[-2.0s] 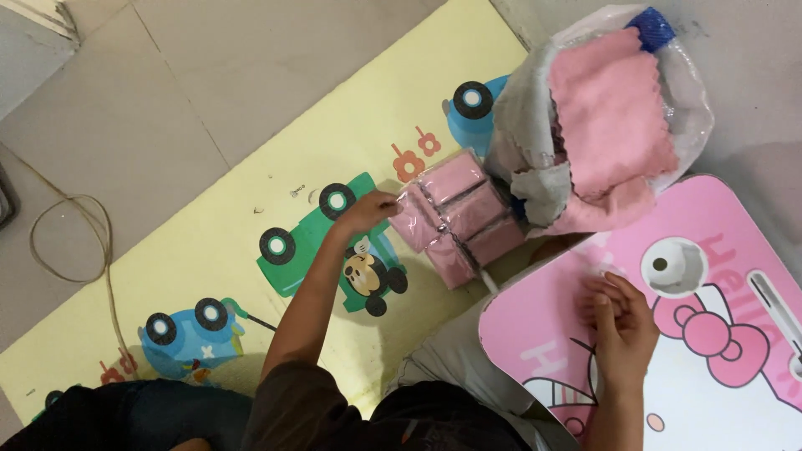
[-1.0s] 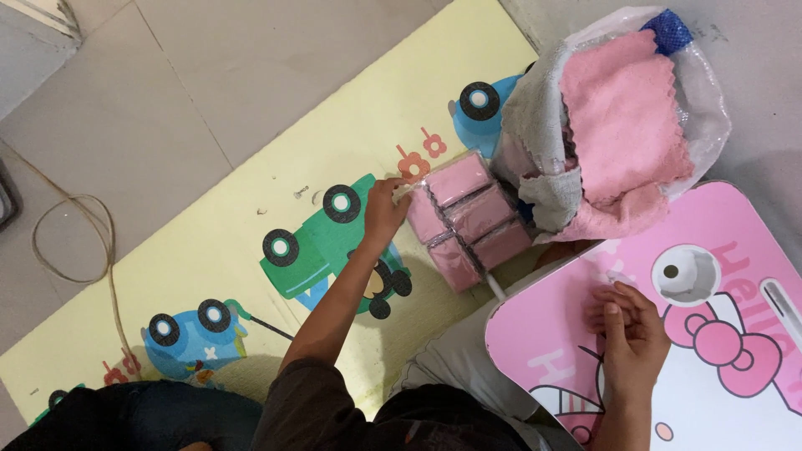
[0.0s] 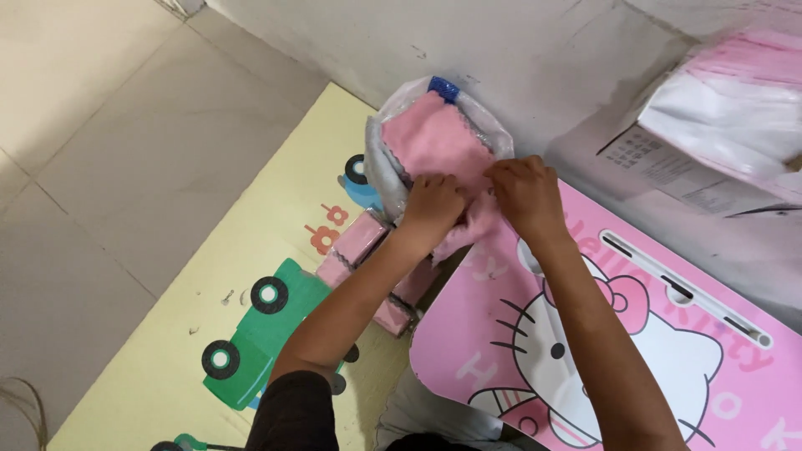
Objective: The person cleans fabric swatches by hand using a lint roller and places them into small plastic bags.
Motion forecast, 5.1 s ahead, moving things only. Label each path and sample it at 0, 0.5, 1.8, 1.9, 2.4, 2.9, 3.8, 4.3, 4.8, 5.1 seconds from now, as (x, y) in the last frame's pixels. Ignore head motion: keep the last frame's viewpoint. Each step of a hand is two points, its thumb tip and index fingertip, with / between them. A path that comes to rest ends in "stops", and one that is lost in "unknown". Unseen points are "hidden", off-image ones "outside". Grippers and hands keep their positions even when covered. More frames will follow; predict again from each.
pink and grey fabric swatch: (439, 147) (439, 147) (457, 140) (453, 127) (472, 93) (585, 306) (616, 379) (609, 373) (616, 380) (616, 383)
left hand: (453, 203)/(457, 201) (447, 202)/(452, 200) (436, 137)/(441, 126) (427, 128)/(432, 111) (421, 118)/(438, 74) (546, 274)/(570, 263) (604, 334)/(633, 311) (597, 335)/(616, 314) (605, 338)/(618, 314) (606, 339)/(617, 315)
right hand: (499, 179)/(490, 176) (493, 177)/(489, 175) (490, 136)/(488, 132) (488, 125)/(484, 121) (522, 89)/(524, 72) (677, 289)/(700, 284) (681, 359)/(700, 350) outside outside outside

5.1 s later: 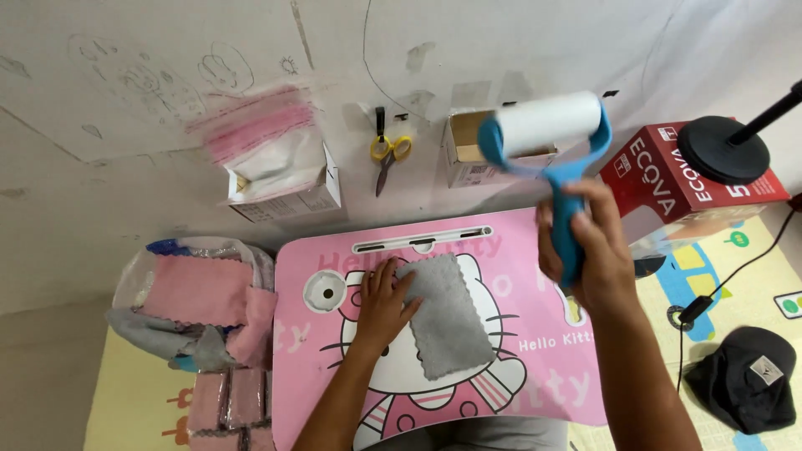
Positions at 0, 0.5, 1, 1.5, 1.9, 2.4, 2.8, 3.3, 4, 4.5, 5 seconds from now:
pink and grey fabric swatch: (447, 317) (441, 309) (434, 320) (434, 310) (437, 310) (428, 316) (438, 313) (437, 314) (437, 315) stops
blue lint roller: (556, 165) (487, 373) (450, 290) (468, 335) (470, 369) (412, 283) (469, 364) (461, 337) (474, 358) (448, 330) (433, 306)
left hand: (420, 297)/(414, 276) (416, 298)/(411, 273) (400, 285)/(403, 264) (406, 287)/(406, 267) (410, 292)/(405, 268) (367, 274)/(378, 259) (408, 291)/(410, 273) (403, 289)/(402, 268) (409, 294)/(407, 273) (402, 286)/(405, 269) (388, 277)/(392, 259)
right hand: (578, 220)/(565, 187) (506, 400)/(493, 387) (458, 304)/(447, 299) (482, 354)/(468, 349) (489, 392)/(474, 387) (425, 293)/(411, 290) (485, 387)/(471, 382) (465, 366)/(458, 346) (486, 389)/(475, 375) (464, 355)/(451, 347) (445, 328)/(435, 321)

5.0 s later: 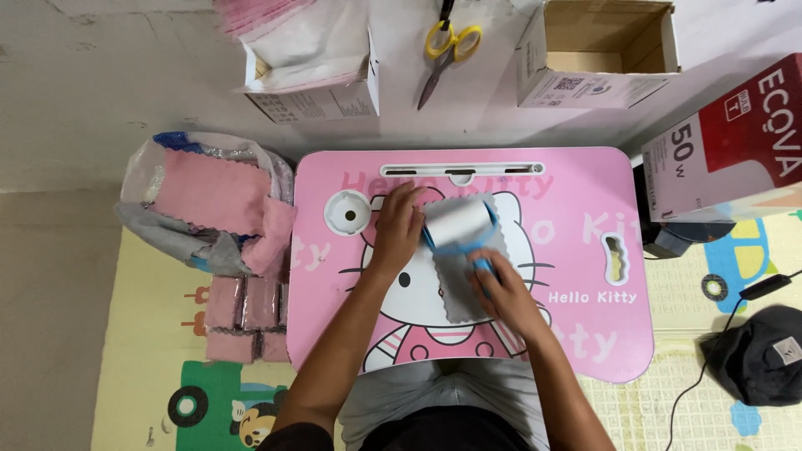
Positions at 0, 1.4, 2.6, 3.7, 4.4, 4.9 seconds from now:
blue lint roller: (467, 244) (500, 289) (493, 315) (505, 310) (462, 233) (503, 350)
left hand: (421, 209)/(427, 189) (436, 223)/(438, 202) (434, 221)/(437, 203) (434, 223)/(436, 205) (416, 210)/(420, 194) (445, 233)/(445, 207)
right hand: (479, 270)/(468, 261) (508, 323)/(496, 306) (508, 346)/(496, 334) (515, 339)/(503, 328) (476, 255)/(462, 244) (514, 383)/(504, 369)

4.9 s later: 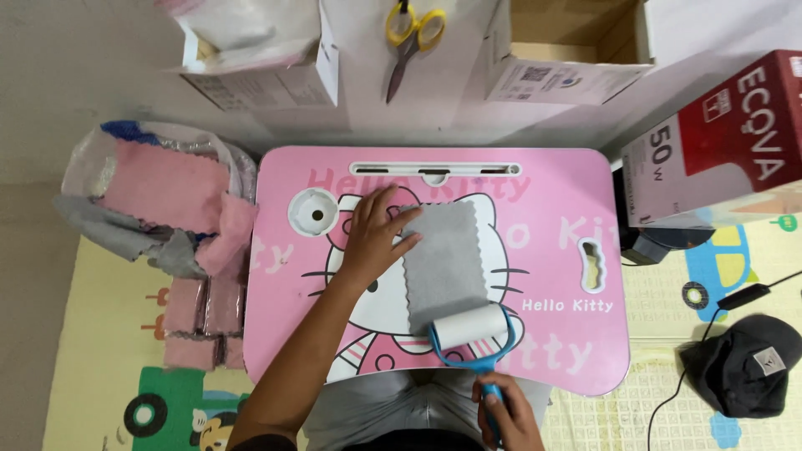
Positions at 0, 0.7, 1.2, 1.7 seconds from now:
blue lint roller: (479, 357) (628, 101) (589, 50) (585, 53)
left hand: (419, 235)/(418, 209) (422, 229)/(423, 205) (420, 228)/(421, 206) (412, 220)/(404, 195)
right hand: (489, 393)/(479, 378) (627, 190)/(625, 135) (634, 71)/(604, 20) (659, 100)/(640, 72)

